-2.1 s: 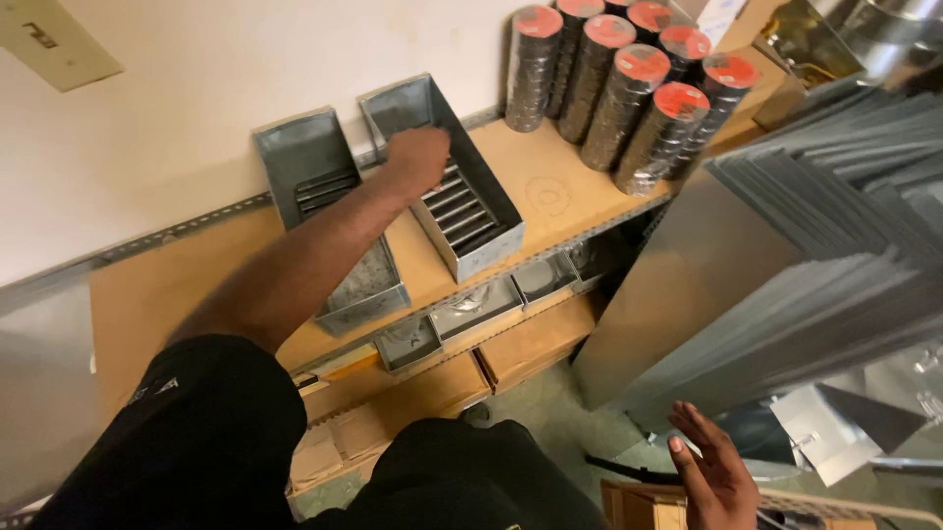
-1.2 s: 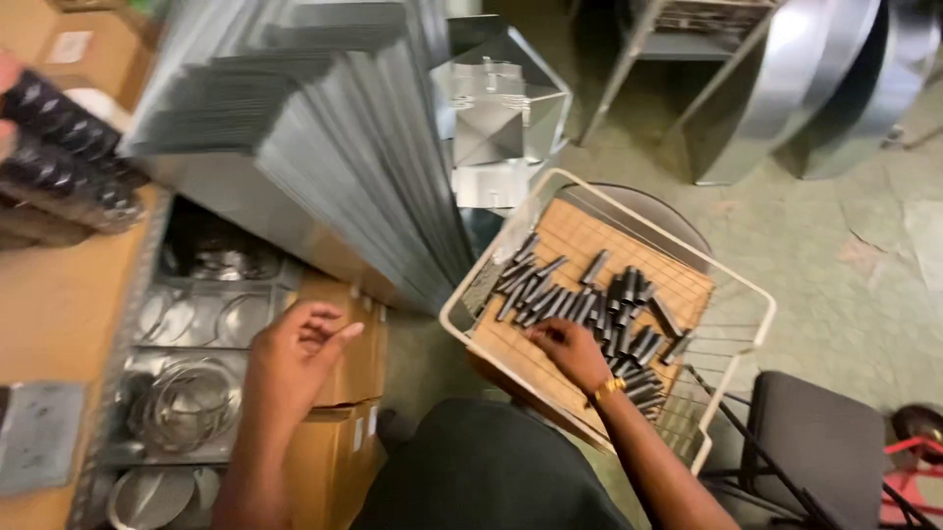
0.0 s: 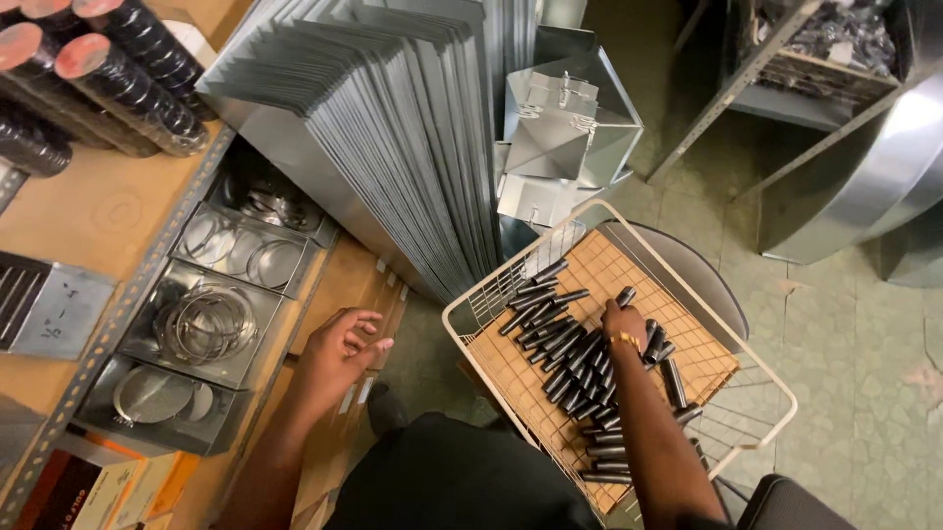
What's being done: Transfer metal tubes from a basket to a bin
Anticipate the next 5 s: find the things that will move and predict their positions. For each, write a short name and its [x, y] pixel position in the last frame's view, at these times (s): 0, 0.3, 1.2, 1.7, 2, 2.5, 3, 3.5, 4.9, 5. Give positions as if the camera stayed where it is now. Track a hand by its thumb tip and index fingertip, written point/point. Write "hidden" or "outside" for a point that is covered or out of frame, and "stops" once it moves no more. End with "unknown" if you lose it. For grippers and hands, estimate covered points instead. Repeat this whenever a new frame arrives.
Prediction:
short dark metal tube: [622, 300] [553, 291] [67, 393] outside outside outside hidden hidden hidden hidden
left hand: [385, 348]/[379, 319] [373, 334]/[367, 311] [119, 388]/[137, 356] outside outside outside outside [50, 257]/[28, 257] [360, 355]/[349, 329] [355, 357]/[344, 327]
right hand: [607, 301]/[613, 317] [544, 305]/[537, 312] [328, 338]/[318, 319] [379, 297]/[374, 286] [410, 300]/[410, 287] [448, 288]/[449, 280] [477, 298]/[476, 295] [474, 338]/[480, 333] [566, 301]/[561, 291] [568, 300]/[563, 292]

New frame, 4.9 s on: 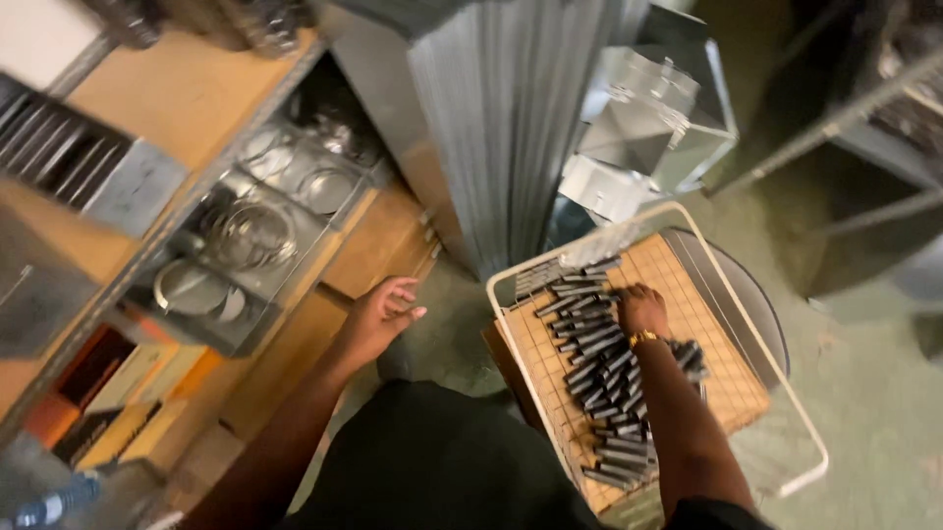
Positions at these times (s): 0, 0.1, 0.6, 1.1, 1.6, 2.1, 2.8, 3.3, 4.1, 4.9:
short dark metal tube: [619, 296] [617, 294] [602, 290] [258, 285] outside outside hidden hidden hidden hidden
left hand: [422, 310]/[415, 282] [418, 311]/[410, 278] [387, 289]/[377, 258] [320, 302]/[313, 263] [59, 294]/[53, 269] outside outside [92, 188]/[74, 194] [579, 297]/[592, 287] [594, 277]/[595, 275]
right hand: [619, 305]/[615, 292] [622, 304]/[617, 294] [591, 289]/[598, 279] [327, 304]/[324, 280] [209, 306]/[189, 245] [275, 258]/[273, 210] [354, 263]/[360, 223] [440, 328]/[457, 296] [618, 457]/[655, 444] [594, 479]/[633, 461]

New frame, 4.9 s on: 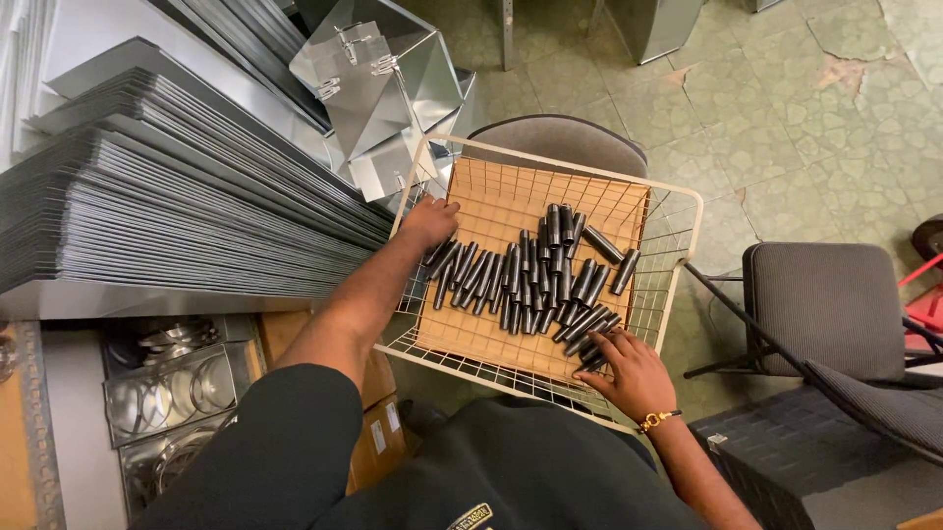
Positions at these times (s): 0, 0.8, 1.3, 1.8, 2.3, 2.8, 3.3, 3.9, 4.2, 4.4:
short dark metal tube: hidden hidden [376, 317] outside outside outside hidden hidden hidden hidden
left hand: [452, 233]/[452, 230] [458, 235]/[459, 232] [356, 328]/[357, 318] outside outside outside outside outside [364, 387]/[361, 372] [424, 350]/[417, 336]
right hand: [579, 376]/[591, 335] [577, 379]/[592, 335] [496, 379]/[497, 323] [348, 443]/[307, 402] [286, 461]/[240, 430] [321, 436]/[299, 390] [363, 408]/[343, 365] [397, 397]/[393, 353] [429, 386]/[439, 349] [468, 372]/[482, 337]

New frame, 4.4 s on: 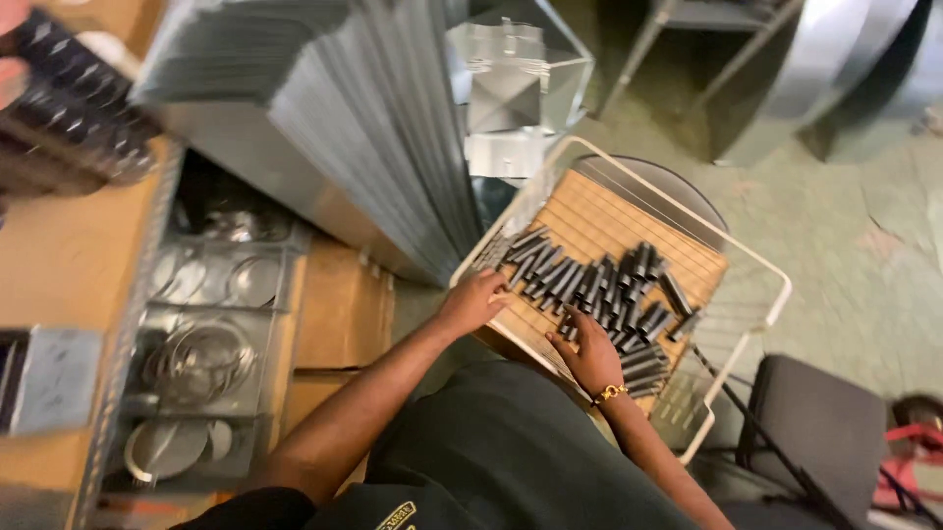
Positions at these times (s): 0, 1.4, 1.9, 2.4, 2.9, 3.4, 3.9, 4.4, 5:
short dark metal tube: hidden [651, 262] [550, 266] [387, 263] outside hidden hidden hidden hidden
left hand: [506, 306]/[505, 290] [515, 304]/[518, 291] [528, 274]/[530, 270] [388, 258]/[400, 248] [12, 393]/outside outside [116, 306]/[107, 319] [526, 295]/[523, 280] [522, 297]/[519, 282]
right hand: [545, 338]/[565, 314] [637, 270]/[652, 289] [560, 283]/[555, 305] [453, 281]/[455, 270] [449, 337]/[430, 278] [447, 337]/[429, 283] [524, 298]/[539, 284] [653, 290]/[659, 310] [648, 276]/[658, 289]

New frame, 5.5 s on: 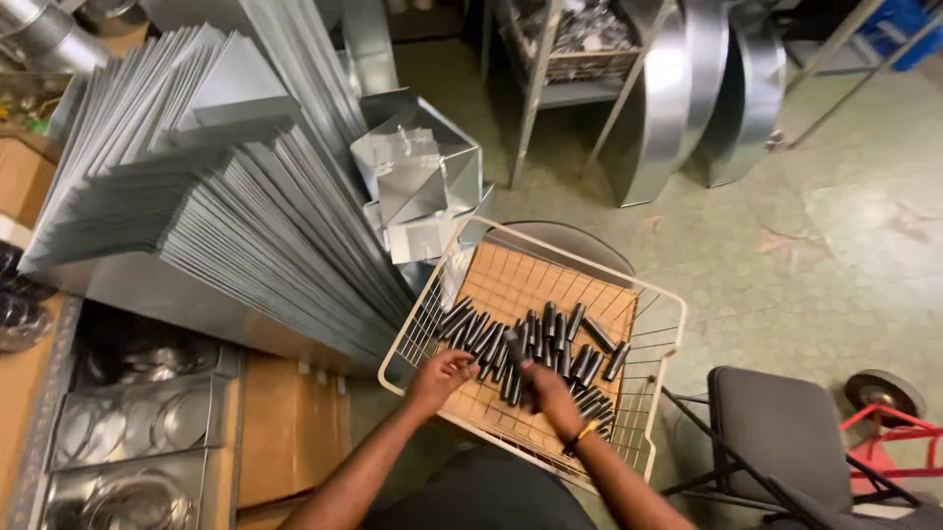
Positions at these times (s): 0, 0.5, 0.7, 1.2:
short dark metal tube: [517, 355] [334, 375] [213, 423] outside
left hand: [471, 367]/[470, 356] [336, 379]/[350, 363] [213, 429]/[229, 401] outside
right hand: [521, 363]/[520, 377] [391, 400]/[401, 391] [391, 394]/[399, 392] [376, 356]/[381, 384]

